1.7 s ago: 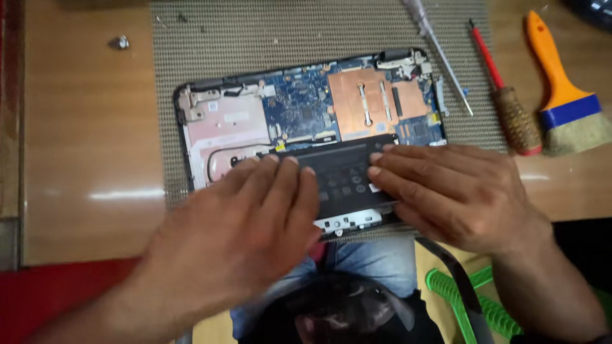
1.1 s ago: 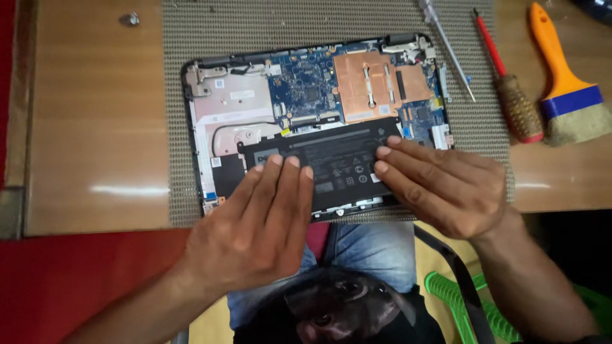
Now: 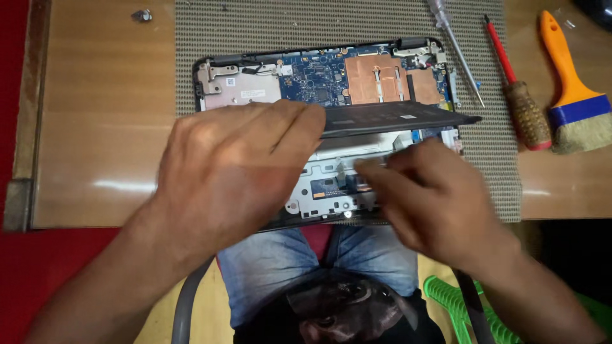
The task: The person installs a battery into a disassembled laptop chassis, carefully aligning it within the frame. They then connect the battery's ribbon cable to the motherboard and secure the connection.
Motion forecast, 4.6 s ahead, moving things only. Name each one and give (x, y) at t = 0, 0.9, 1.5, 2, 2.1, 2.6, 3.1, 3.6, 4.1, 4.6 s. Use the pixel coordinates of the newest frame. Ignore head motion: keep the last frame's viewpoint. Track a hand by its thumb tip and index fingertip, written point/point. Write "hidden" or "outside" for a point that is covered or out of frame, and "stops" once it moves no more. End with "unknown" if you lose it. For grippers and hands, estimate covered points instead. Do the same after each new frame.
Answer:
black laptop battery: (359, 118) (345, 102) (344, 89) (343, 84) (341, 83) (348, 75) (346, 84) (343, 95) (347, 96) (350, 112)
left hand: (280, 118)/(306, 121) (283, 106)/(296, 117) (317, 93)/(302, 91) (317, 95)/(298, 85) (315, 95)/(297, 83) (310, 87)/(286, 94) (311, 97)/(292, 89) (313, 103)/(299, 91) (320, 104)/(300, 96) (312, 123)/(301, 115)
right hand: (385, 184)/(364, 160) (337, 162)/(325, 142) (406, 116)/(407, 109) (382, 116)/(396, 101) (364, 134)/(385, 117) (324, 117)/(358, 123) (370, 123)/(382, 121) (387, 162)/(383, 139) (373, 171)/(375, 151) (436, 152)/(421, 84)

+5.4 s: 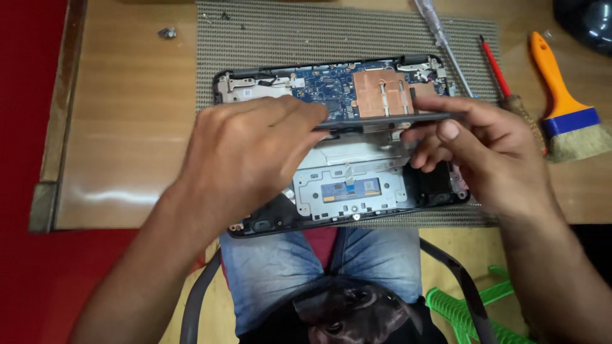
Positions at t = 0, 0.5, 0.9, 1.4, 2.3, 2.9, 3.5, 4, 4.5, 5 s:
black laptop battery: (356, 122) (348, 75) (328, 67) (321, 71) (322, 80) stops
small silver metal bracket: hidden (459, 97) (459, 97) (454, 98) (483, 92) (444, 138) (377, 161) (364, 181) (357, 190) (415, 162)
left hand: (330, 131)/(322, 116) (314, 67)/(310, 46) (298, 49)/(302, 48) (293, 59)/(295, 38) (295, 59)/(296, 39) (300, 65)/(297, 36) (313, 87)/(335, 99) (328, 175)/(341, 186) (332, 194)/(342, 199) (359, 160)/(370, 152)
right hand: (438, 127)/(417, 98) (537, 78)/(539, 33) (592, 62)/(591, 37) (456, 122)/(455, 105) (500, 106)/(504, 103) (446, 140)/(457, 130) (402, 166)/(405, 151) (385, 193)/(378, 177) (383, 205)/(371, 190) (434, 165)/(437, 154)

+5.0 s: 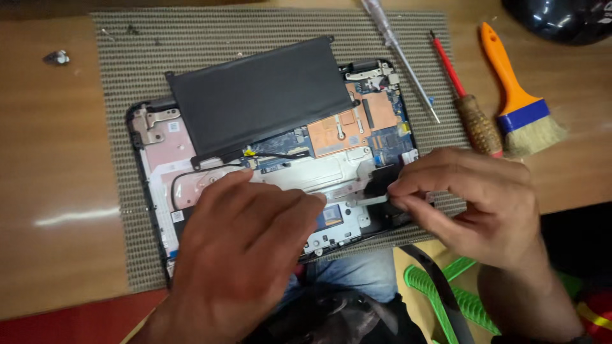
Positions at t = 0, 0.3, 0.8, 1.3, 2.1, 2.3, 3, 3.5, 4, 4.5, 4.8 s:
small silver metal bracket: (371, 201) (354, 219) (297, 225) (289, 228) (329, 212) (321, 210) (354, 227) (381, 194) (393, 198) (380, 202) (377, 203)
left hand: (306, 213)/(318, 203) (259, 207)/(287, 193) (219, 239)/(247, 215) (217, 249)/(246, 224) (305, 226)/(308, 227) (291, 220)/(301, 228) (332, 212)/(350, 220) (332, 206)/(336, 206) (332, 212)/(331, 206) (333, 208)/(350, 196) (333, 205)/(349, 193)
right hand: (392, 202)/(394, 188) (377, 221)/(375, 215) (318, 231)/(316, 220) (317, 231)/(309, 222) (357, 223)/(354, 214) (372, 214)/(369, 205) (358, 236)/(365, 223) (393, 207)/(391, 170) (398, 201)/(392, 195) (385, 215)/(382, 204) (380, 215)/(378, 204)

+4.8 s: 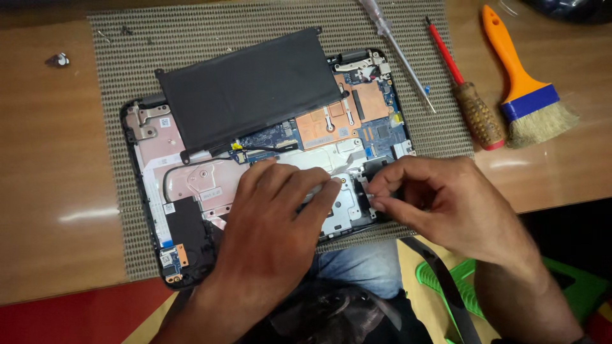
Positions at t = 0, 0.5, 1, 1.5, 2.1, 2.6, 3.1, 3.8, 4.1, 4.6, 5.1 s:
small silver metal bracket: (368, 194) (363, 196) (351, 198) (362, 198) (359, 197) (359, 198) (398, 183) (402, 182) (387, 184) (322, 200) (318, 226)
left hand: (319, 196)/(335, 184) (324, 200)/(337, 186) (332, 209)/(344, 198) (330, 216)/(340, 192) (328, 218)/(339, 192) (328, 217)/(337, 191) (322, 219)/(331, 195) (320, 213)/(333, 199) (320, 217)/(323, 217) (255, 213)/(286, 201) (297, 229)/(305, 238)
right hand: (371, 206)/(370, 196) (369, 209)/(363, 196) (355, 217)/(352, 202) (371, 221)/(361, 185) (364, 220)/(358, 178) (361, 223)/(356, 177) (415, 169)/(413, 152) (401, 166)/(397, 154) (393, 176)/(381, 158) (346, 226)/(331, 192) (332, 235)/(320, 219)

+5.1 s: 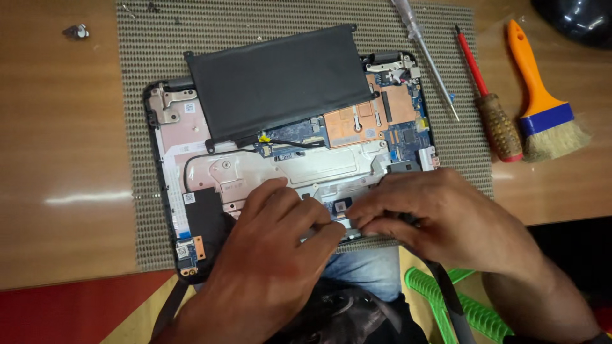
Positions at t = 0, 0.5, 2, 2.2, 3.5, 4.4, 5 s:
small silver metal bracket: (346, 226) (348, 227) (358, 233) (359, 233) outside outside outside
left hand: (326, 228)/(334, 237) (338, 233)/(338, 241) (342, 256)/(344, 242) (340, 256)/(345, 241) outside outside outside
right hand: (360, 236)/(348, 219) (370, 233)/(354, 221) (375, 235)/(371, 225) (376, 231)/(371, 223) outside/(402, 324) outside/(463, 338) (424, 336)/(446, 317)

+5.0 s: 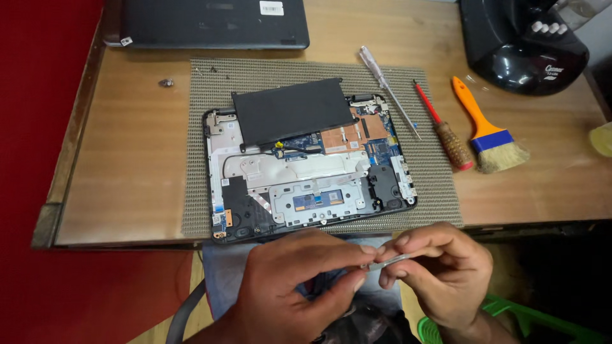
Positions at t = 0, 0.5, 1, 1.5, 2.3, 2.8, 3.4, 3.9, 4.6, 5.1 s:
small silver metal bracket: (387, 263) (333, 166) (293, 168) (266, 184) (261, 196) (253, 209) (249, 209) (244, 204) (245, 202) (243, 189)
left hand: (364, 267)/(373, 261) (313, 166)/(319, 168) (264, 118)/(272, 109) (245, 109)/(246, 102) (247, 112)/(245, 105) (247, 113)/(244, 108) (245, 114)/(242, 108) (242, 111)/(240, 108) (238, 105)/(238, 99) (251, 115)/(240, 79)
right hand: (391, 265)/(406, 249) (346, 183)/(347, 165) (305, 176)/(302, 169) (279, 189)/(274, 183) (272, 209)/(271, 194) (254, 236)/(260, 219) (257, 216)/(257, 199) (247, 212)/(247, 192) (251, 197)/(247, 192) (253, 182)/(255, 178)

